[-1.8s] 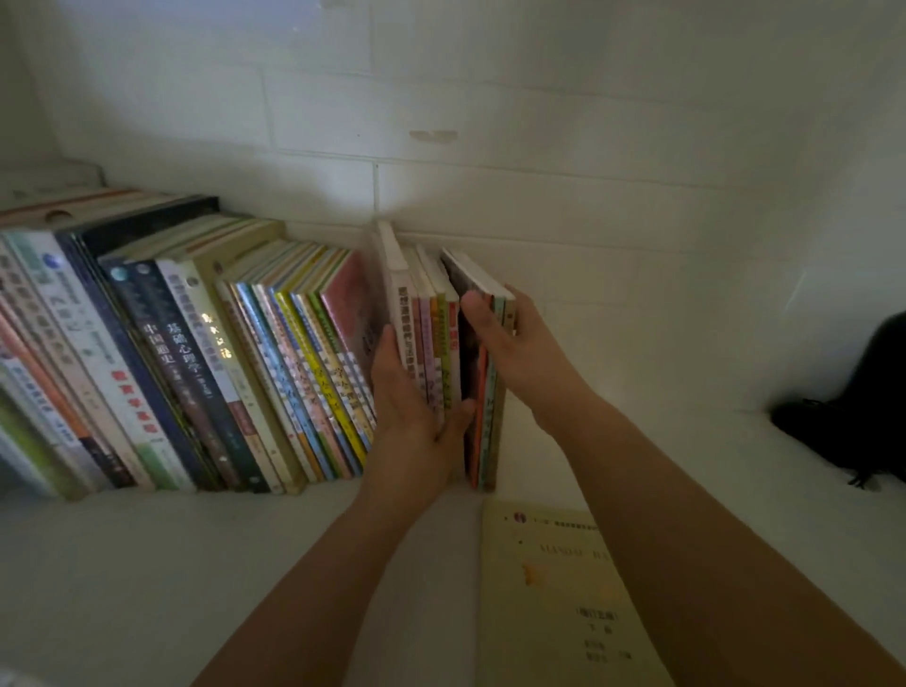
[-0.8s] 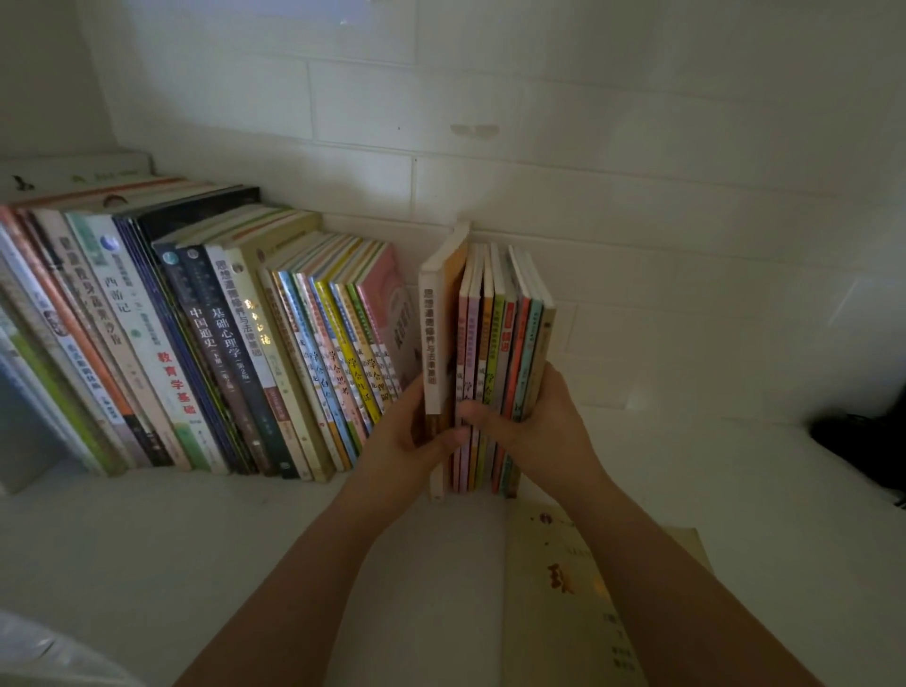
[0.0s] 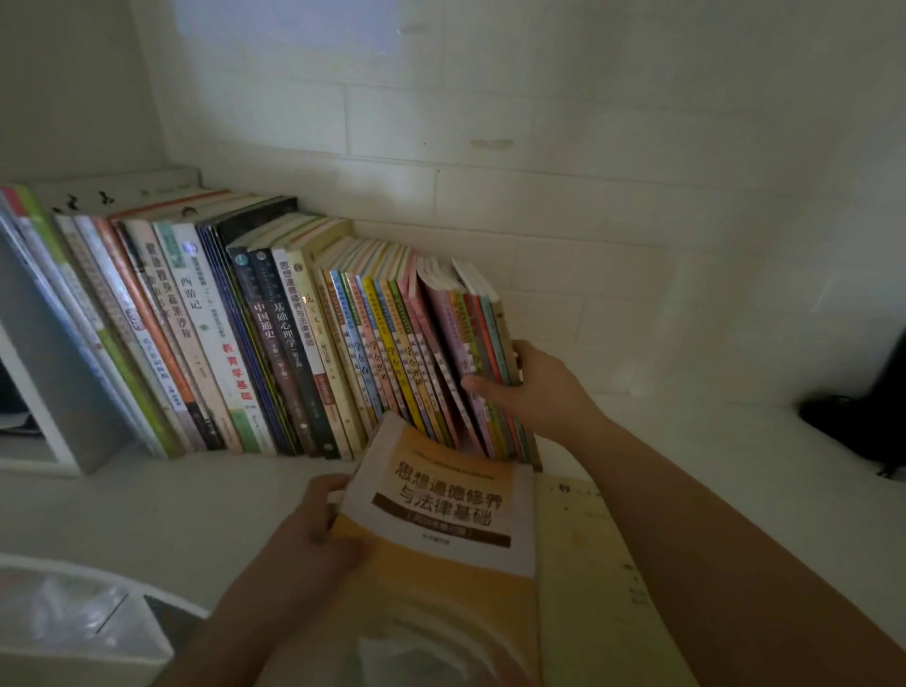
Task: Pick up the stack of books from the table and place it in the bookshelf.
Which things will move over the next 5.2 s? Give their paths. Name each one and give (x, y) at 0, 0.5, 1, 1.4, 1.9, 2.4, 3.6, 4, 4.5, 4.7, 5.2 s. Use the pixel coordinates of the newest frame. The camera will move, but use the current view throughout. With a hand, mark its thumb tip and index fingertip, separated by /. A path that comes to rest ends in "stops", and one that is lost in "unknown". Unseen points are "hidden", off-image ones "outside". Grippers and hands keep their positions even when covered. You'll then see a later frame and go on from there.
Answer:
orange and white textbook: (432, 559) (469, 541) stops
brown Never Give Up book: (512, 371) (517, 364) (511, 354) (540, 355) (545, 351) (522, 350) (487, 354) (488, 349) (581, 306) (584, 320) (619, 449)
white book with red deer: (484, 354) (490, 351) (471, 336) (464, 339) (491, 318) (461, 339) (453, 340) stops
bunch of thin pink and green books: (460, 347) (461, 344) (438, 320) (430, 324) (432, 332) stops
pair of thin red and teal books: (498, 357) (503, 355) (494, 342) (521, 342) (528, 338) (503, 336) (467, 340) stops
left hand: (379, 533)/(371, 480) (468, 376)/(448, 377) (484, 399)/(494, 388) (467, 410)/(476, 388) (507, 368)/(476, 308) (483, 422)/(470, 415) (487, 383)/(464, 408) (509, 398)/(513, 381) (500, 388)/(508, 378) (514, 368)/(508, 365) (384, 348)/(466, 353)
right hand: (461, 373)/(491, 348) (469, 362)/(491, 342) (477, 352)/(476, 346) (499, 350)/(500, 349) (505, 347)/(502, 346) (487, 338)/(491, 357) (485, 409)/(490, 364) (495, 405)/(489, 366) (653, 295)/(638, 277) (654, 303)/(634, 287) (628, 371)/(599, 359)

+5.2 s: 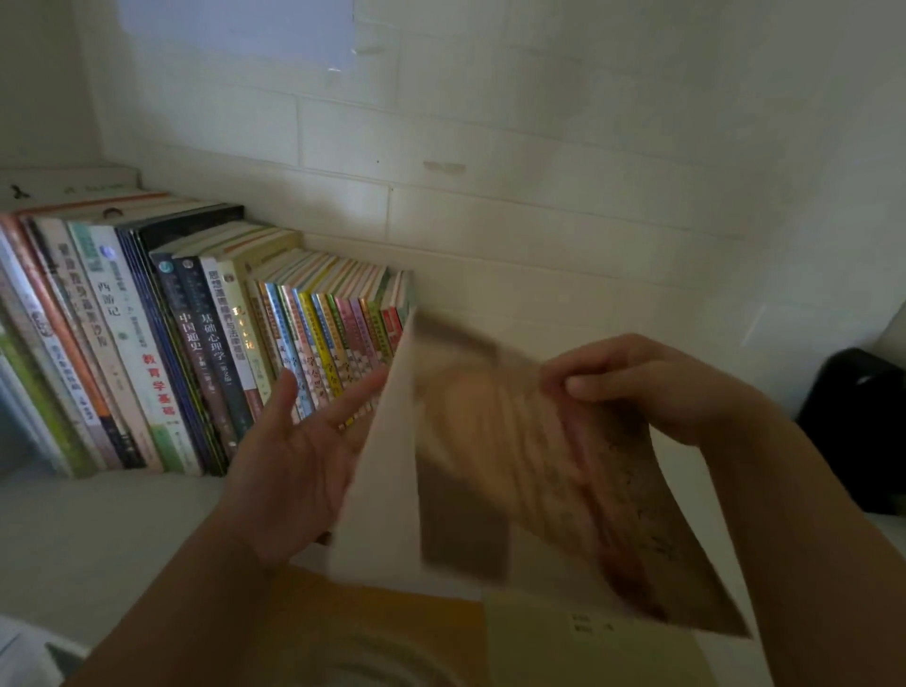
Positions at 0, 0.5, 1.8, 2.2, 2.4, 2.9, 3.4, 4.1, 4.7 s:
orange and white textbook: (382, 623) (308, 499) (139, 378) (179, 436) (197, 424) (98, 415) (74, 434) (44, 408) (275, 309)
brown Never Give Up book: (545, 475) (398, 586) (304, 436) (315, 489) (317, 474) (204, 431) (196, 426) (190, 396) (311, 321)
white book with red deer: (381, 333) (381, 333) (381, 333) (381, 333) (381, 333) (381, 333) (381, 333) (446, 394) (467, 391)
bunch of thin colourful books: (309, 340) (309, 340) (309, 340) (309, 340) (309, 340) (309, 340) (325, 379) (380, 381) (396, 381)
bunch of thin pink and green books: (357, 337) (357, 337) (357, 337) (357, 337) (357, 337) (357, 337) (369, 388) (431, 389) (445, 391)
pair of thin red and teal books: (398, 326) (398, 326) (398, 326) (398, 326) (398, 326) (398, 326) (398, 326) (430, 393) (467, 394)
left hand: (315, 366)/(404, 373) (378, 571)/(400, 514) (254, 489)/(200, 422) (270, 521)/(243, 420) (287, 494)/(257, 480) (206, 485)/(181, 443) (211, 460)/(173, 467) (231, 459)/(193, 442) (324, 353)/(276, 311)
right hand: (557, 396)/(529, 384) (456, 402)/(449, 395) (357, 502)/(377, 441) (349, 518)/(367, 456) (349, 474)/(362, 441) (258, 258)/(333, 259) (255, 267)/(280, 287) (357, 274)/(387, 266) (368, 286)/(408, 264)

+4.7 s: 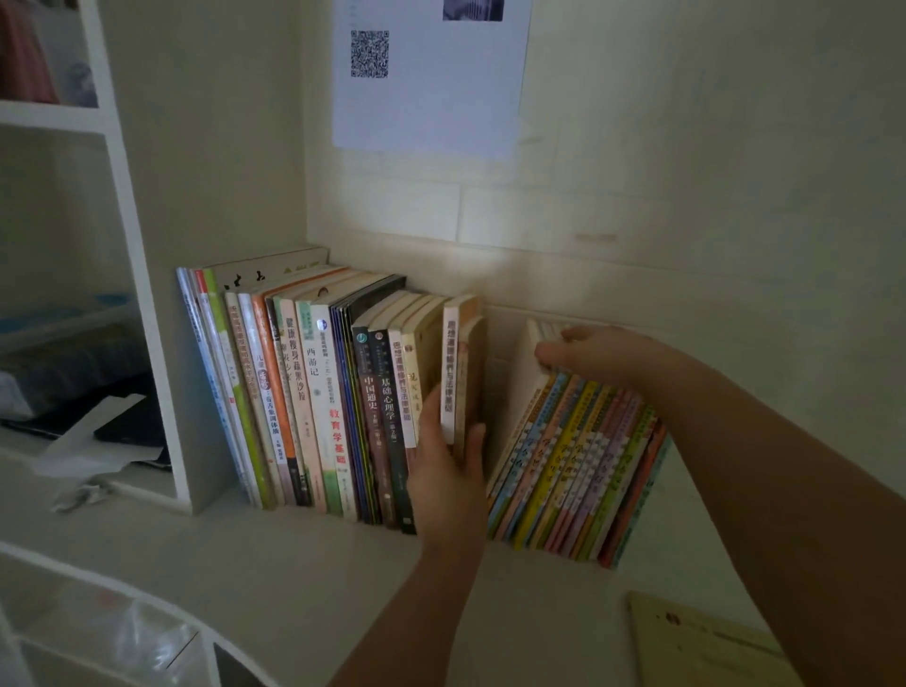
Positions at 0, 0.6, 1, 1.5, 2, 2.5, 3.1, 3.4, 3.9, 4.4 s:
orange and white textbook: (452, 382) (429, 374) (434, 415) stops
brown Never Give Up book: (471, 390) (450, 390) (452, 428) stops
white book with red deer: (627, 475) (599, 482) (580, 470) (575, 451) (571, 457) (571, 457) (571, 457) (574, 456) (562, 429) (561, 542)
bunch of thin colourful books: (545, 453) (517, 450) (496, 448) (489, 444) (513, 431) stops
bunch of thin pink and green books: (599, 470) (570, 473) (552, 461) (547, 449) stops
pair of thin red and teal books: (641, 484) (614, 487) (594, 475) (588, 451) (586, 455) (587, 460) (614, 453) (601, 451) (579, 443) (573, 461)
left hand: (479, 420)/(439, 378) (461, 437)/(418, 385) (467, 464)/(432, 399) (468, 505)/(433, 404) (465, 530)/(445, 411) (529, 550)/(537, 476) (559, 520)/(564, 454) (570, 441)/(550, 371) (600, 484)/(553, 423) (502, 485)/(521, 472)
right hand: (527, 359)/(552, 332) (489, 342)/(519, 333) (525, 344)/(549, 309) (521, 542)/(576, 460) (528, 534)/(578, 456) (571, 465)/(583, 443) (600, 480)/(593, 469) (591, 480)/(586, 463) (581, 489)/(585, 459) (624, 478)/(589, 509)

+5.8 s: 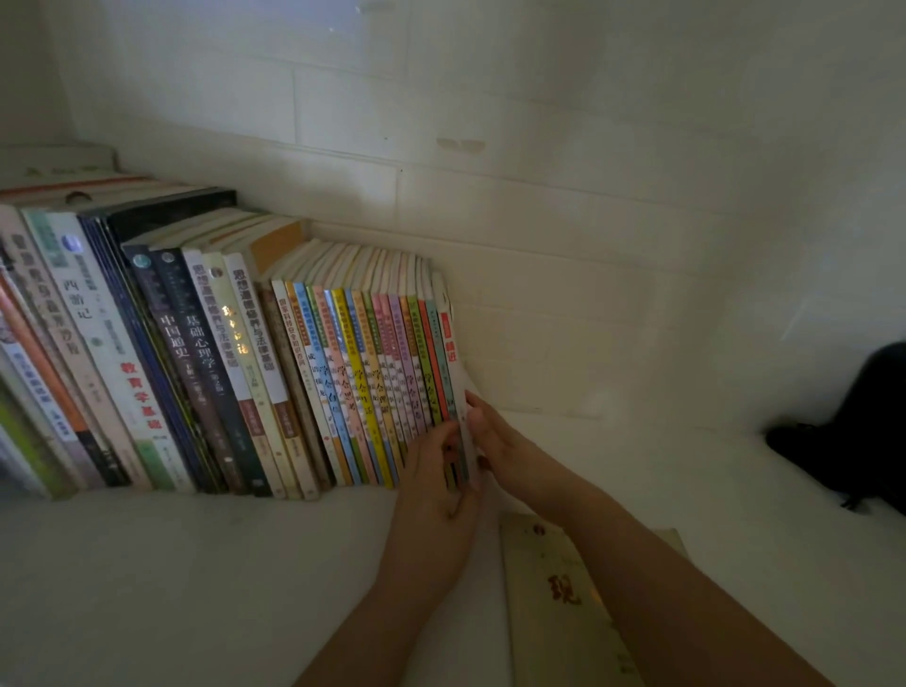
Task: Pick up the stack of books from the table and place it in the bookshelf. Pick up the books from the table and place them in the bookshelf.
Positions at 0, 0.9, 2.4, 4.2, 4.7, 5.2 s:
white book with red deer: (457, 382) (436, 421) stops
pale yellow textbook: (587, 616) outside (219, 450) hidden hidden (34, 460)
bunch of thin colourful books: (340, 382) (340, 382) (340, 382) (340, 382) (340, 382) (356, 397)
bunch of thin pink and green books: (403, 375) (403, 375) (403, 375) (403, 375) (403, 375) (412, 410)
left hand: (481, 470)/(477, 416) (555, 620)/(527, 480) (173, 542)/(154, 509) unknown
right hand: (463, 407)/(444, 383) (605, 555)/(606, 503) (289, 486)/(313, 456) (178, 313)/(181, 206) (278, 319)/(249, 218) (270, 317)/(268, 242)

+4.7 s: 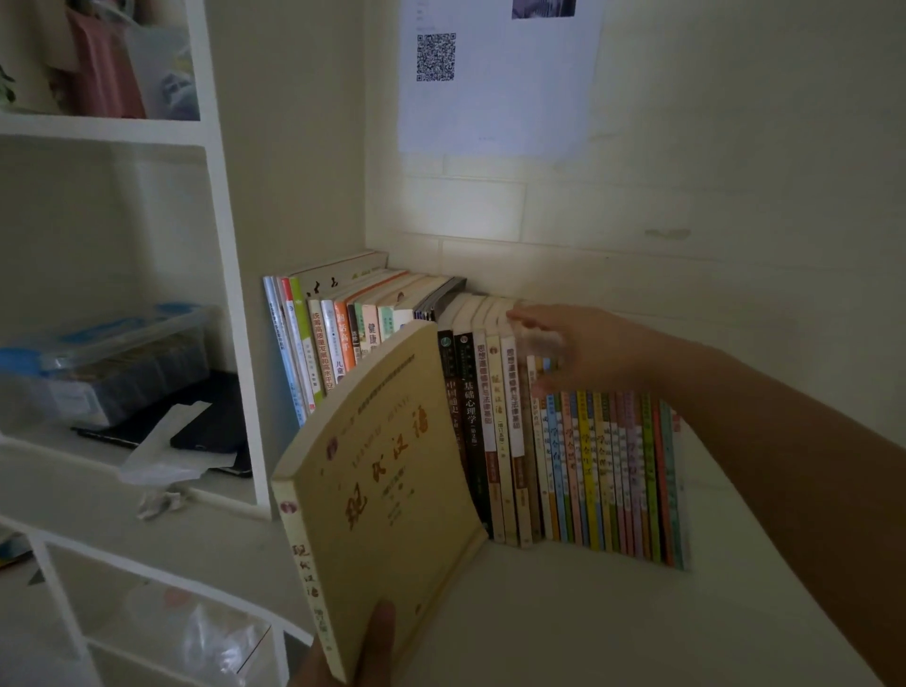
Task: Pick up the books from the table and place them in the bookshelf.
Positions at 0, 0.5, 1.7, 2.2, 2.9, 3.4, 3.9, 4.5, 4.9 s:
brown Never Give Up book: (531, 446) (531, 446) (572, 443) (592, 419) (586, 445) (585, 450) (549, 453) (535, 426) (535, 426)
white book with red deer: (681, 482) (681, 482) (732, 506) (741, 512) (740, 512) (736, 509) (712, 498) (686, 461) (679, 458)
pale yellow textbook: hidden (417, 486) (488, 300) (577, 383) (536, 420) (549, 442) (525, 421) stops
bunch of thin colourful books: (573, 460) (577, 459) (617, 465) (632, 468) (629, 469) (624, 470) (590, 471) (579, 452) (577, 436)
bunch of thin pink and green books: (634, 470) (641, 478) (676, 489) (687, 494) (687, 494) (685, 494) (652, 489) (637, 458) (637, 453)
pair of thin red and teal books: (668, 477) (668, 477) (714, 502) (721, 506) (720, 508) (717, 505) (687, 496) (669, 462) (665, 457)
right hand: (524, 387)/(501, 307) (516, 385)/(508, 323) (580, 379)/(586, 329) (589, 381)/(593, 331) (589, 380)/(594, 329) (588, 382)/(594, 328) (547, 391)/(547, 322) (618, 469)/(634, 424) (623, 487)/(638, 426)

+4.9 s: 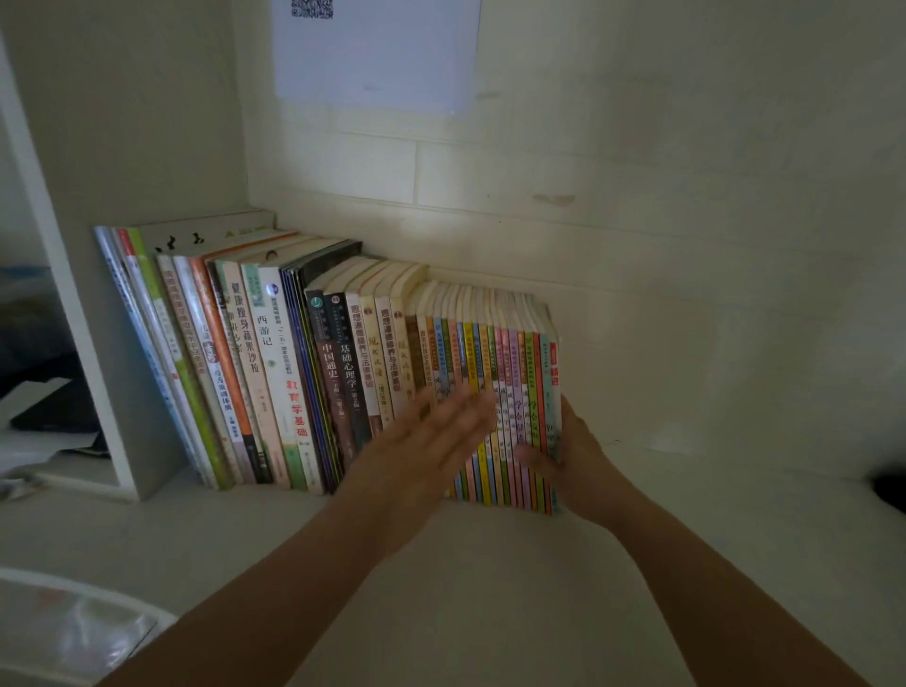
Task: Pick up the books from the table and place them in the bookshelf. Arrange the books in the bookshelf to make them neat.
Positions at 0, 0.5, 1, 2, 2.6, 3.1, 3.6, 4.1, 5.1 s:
white book with red deer: (556, 414) (556, 415) (556, 416) (548, 346) (548, 346) (548, 346) (548, 346) hidden hidden
bunch of tall books: (226, 368) (226, 368) (226, 368) (226, 368) (226, 368) (226, 368) (226, 368) (240, 370) (248, 372)
left hand: (435, 471)/(483, 398) (468, 518)/(499, 437) (473, 511)/(511, 460) (304, 435)/(280, 374) (269, 465)/(205, 403) (273, 473)/(204, 408) (249, 465)/(199, 400) (268, 479)/(185, 406) (243, 474)/(156, 410)
right hand: (505, 443)/(528, 387) (522, 427)/(527, 405) (525, 426)/(541, 387) (486, 401)/(525, 365) (336, 474)/(323, 423) (335, 472)/(322, 418) (337, 483)/(331, 436) (120, 241)/(137, 185) (139, 223)/(149, 214)

